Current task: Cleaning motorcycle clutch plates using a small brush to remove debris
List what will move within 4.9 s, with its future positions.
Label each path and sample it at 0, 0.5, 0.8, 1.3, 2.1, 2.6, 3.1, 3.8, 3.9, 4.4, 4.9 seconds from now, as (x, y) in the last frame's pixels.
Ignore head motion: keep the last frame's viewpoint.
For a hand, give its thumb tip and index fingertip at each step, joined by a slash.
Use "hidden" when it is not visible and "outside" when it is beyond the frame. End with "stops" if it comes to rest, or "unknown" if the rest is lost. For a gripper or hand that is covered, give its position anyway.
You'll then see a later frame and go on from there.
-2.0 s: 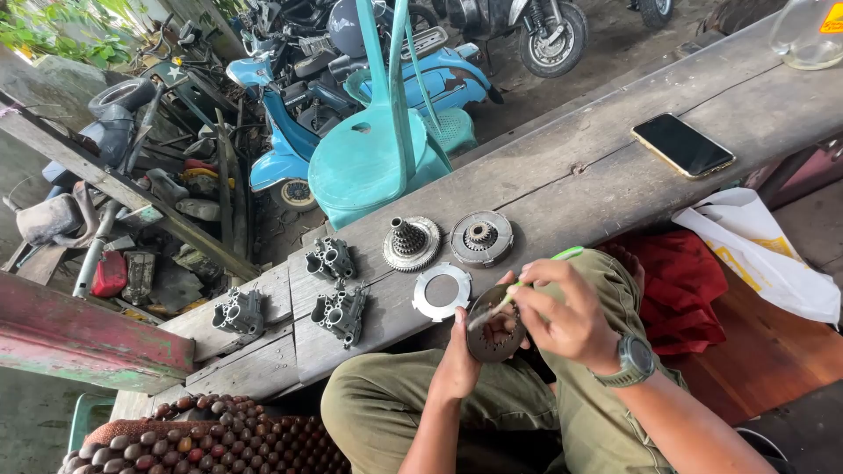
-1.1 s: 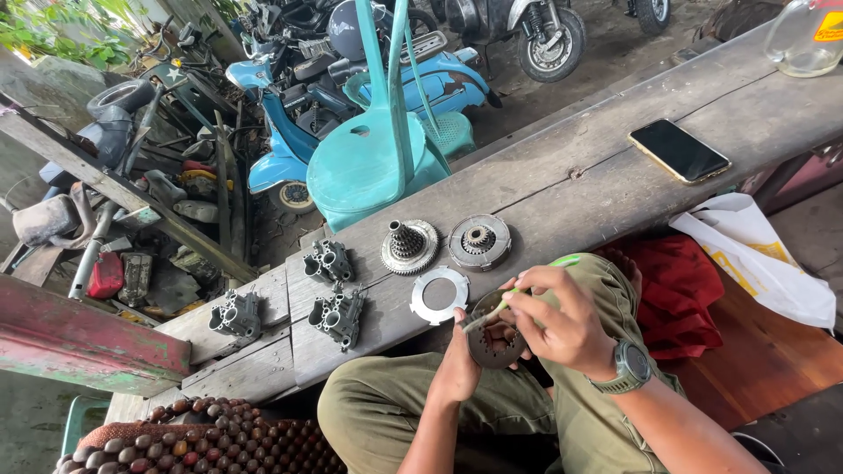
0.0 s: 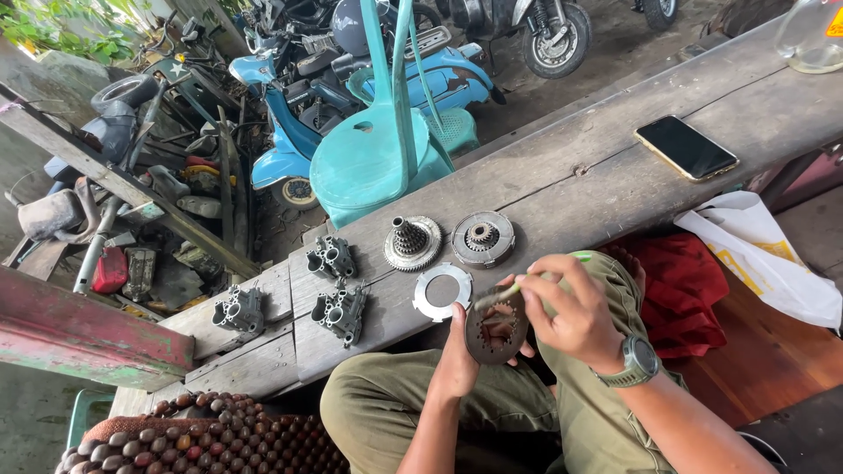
green toothbrush: (529, 282) (530, 284) (530, 282) (513, 308) (532, 284) (526, 291) (520, 301) (527, 291) (532, 283) (529, 288) (526, 292)
left hand: (453, 306)/(517, 281) (457, 308)/(517, 285) (464, 308)/(516, 286) (453, 307)/(514, 287) (463, 307)/(532, 343) (465, 306)/(514, 284) (466, 306)/(519, 290) (463, 303)/(519, 294) (465, 305)/(517, 289) (463, 303)/(517, 298) (460, 298)/(519, 304)
right hand: (529, 285)/(523, 278) (527, 288)/(520, 280) (530, 291)/(518, 282) (514, 316)/(503, 308) (530, 290)/(521, 277) (523, 296)/(521, 290) (517, 302)/(507, 302) (524, 291)/(515, 287) (528, 286)/(525, 279) (526, 291)/(520, 282) (523, 292)/(515, 289)

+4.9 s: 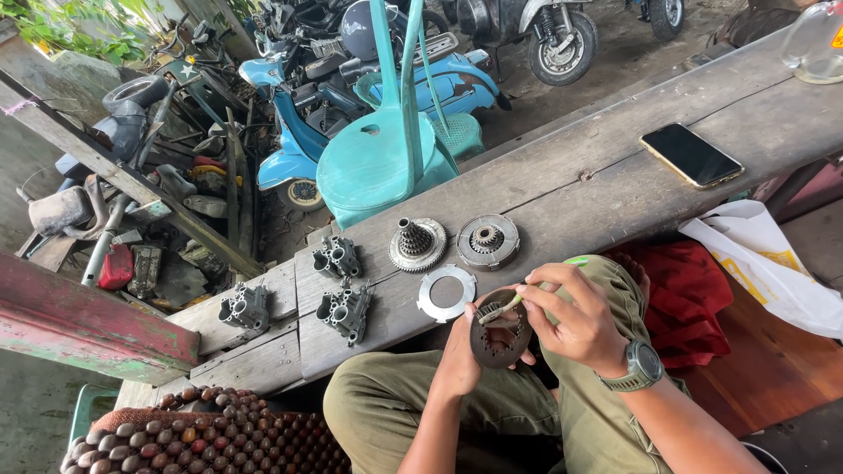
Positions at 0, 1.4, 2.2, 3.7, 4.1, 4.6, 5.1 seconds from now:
left hand: (464, 298)/(522, 305) (481, 298)/(518, 286) (463, 301)/(515, 297) (467, 303)/(505, 286) (474, 300)/(511, 289) stops

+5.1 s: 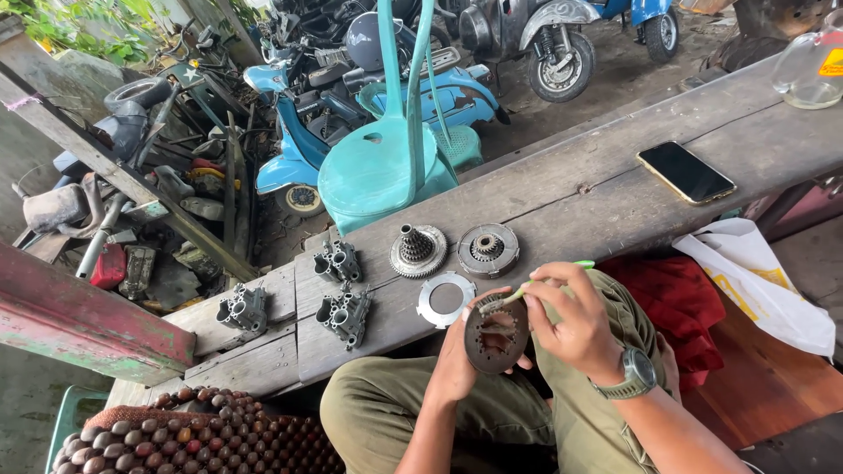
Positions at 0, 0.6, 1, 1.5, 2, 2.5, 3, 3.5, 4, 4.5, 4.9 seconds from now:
green toothbrush: (533, 286) (536, 286) (526, 297) (532, 290) (524, 299) (522, 304) (532, 291) (534, 288) (539, 284) (534, 290) (541, 284)
left hand: (465, 308)/(513, 295) (468, 310)/(516, 295) (470, 311)/(518, 297) (467, 309)/(516, 296) (476, 309)/(517, 298) (473, 311)/(517, 298) (472, 308)/(519, 295) (453, 311)/(515, 293) (468, 317)/(505, 287) (447, 314)/(503, 281) (463, 314)/(504, 284)
right hand: (530, 291)/(525, 288) (533, 290)/(527, 288) (524, 307)/(518, 303) (528, 297)/(522, 292) (521, 308)/(514, 305) (517, 309)/(509, 311) (528, 301)/(521, 297) (531, 296)/(525, 286) (533, 289)/(529, 281) (526, 299)/(521, 292) (538, 293)/(529, 285)

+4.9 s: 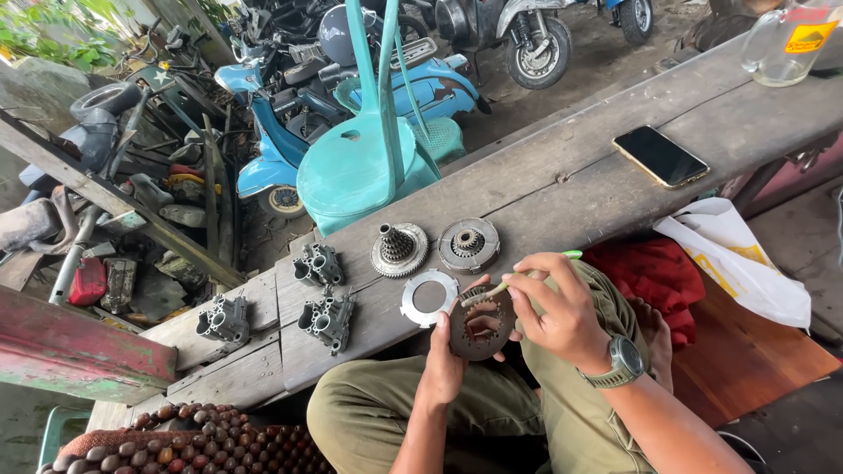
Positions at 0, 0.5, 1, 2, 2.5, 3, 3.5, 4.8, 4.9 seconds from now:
brown toothed clutch plate: (481, 323) (482, 323) (478, 323) (475, 324) (473, 322) (462, 322) (443, 321) (424, 310) (425, 306)
green toothbrush: (519, 278) (516, 283) (504, 294) (517, 279) (507, 290) (516, 279) (516, 279) (507, 293) (516, 281)
left hand: (443, 312)/(485, 279) (443, 319)/(485, 276) (437, 320)/(484, 276) (434, 317)/(479, 274) (424, 320)/(482, 275) (412, 319)/(467, 271) (390, 318)/(441, 272) (377, 317)/(402, 266) (403, 307)/(401, 267)
right hand: (516, 287)/(508, 279) (510, 292)/(503, 280) (503, 303)/(493, 295) (512, 286)/(504, 275) (504, 296)/(494, 286) (513, 284)/(504, 277) (512, 283)/(502, 278) (507, 299)/(485, 295) (516, 287)/(494, 282)

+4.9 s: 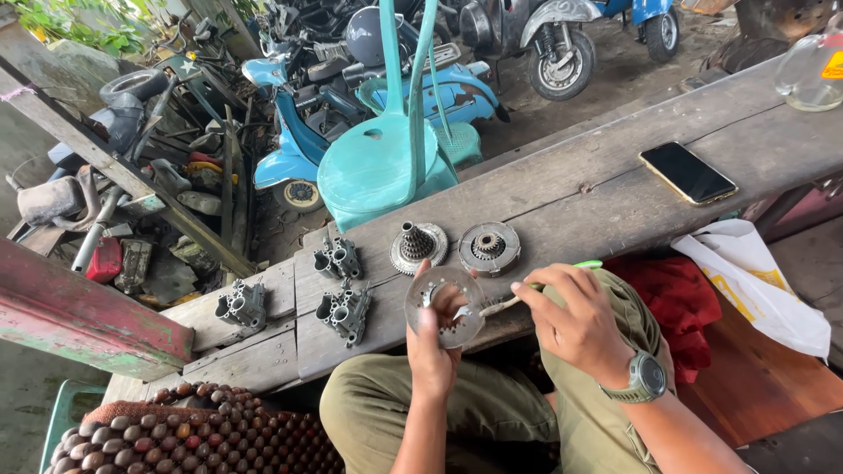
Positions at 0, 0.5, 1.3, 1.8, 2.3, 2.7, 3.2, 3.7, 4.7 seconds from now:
brown toothed clutch plate: (445, 307) (460, 306) (488, 306) (493, 306) (489, 300) (483, 301) (445, 297) (460, 296) (468, 295)
green toothbrush: (539, 287) (560, 291) (574, 294) (572, 290) (560, 301) (556, 309) (530, 270) (539, 282) (553, 275)
left hand: (424, 305)/(422, 267) (479, 322)/(458, 280) (502, 336)/(461, 261) (508, 356)/(458, 262) (517, 349)/(458, 265) (518, 349)/(445, 268) (487, 329)/(404, 281) (495, 326)/(423, 279) (491, 324)/(431, 280)
right hand: (538, 293)/(517, 287) (557, 294)/(534, 284) (558, 297)/(553, 289) (560, 292)/(552, 285) (551, 307)/(543, 301) (544, 315)/(538, 308) (515, 283)/(511, 277) (520, 297)/(519, 289) (530, 288)/(532, 283)

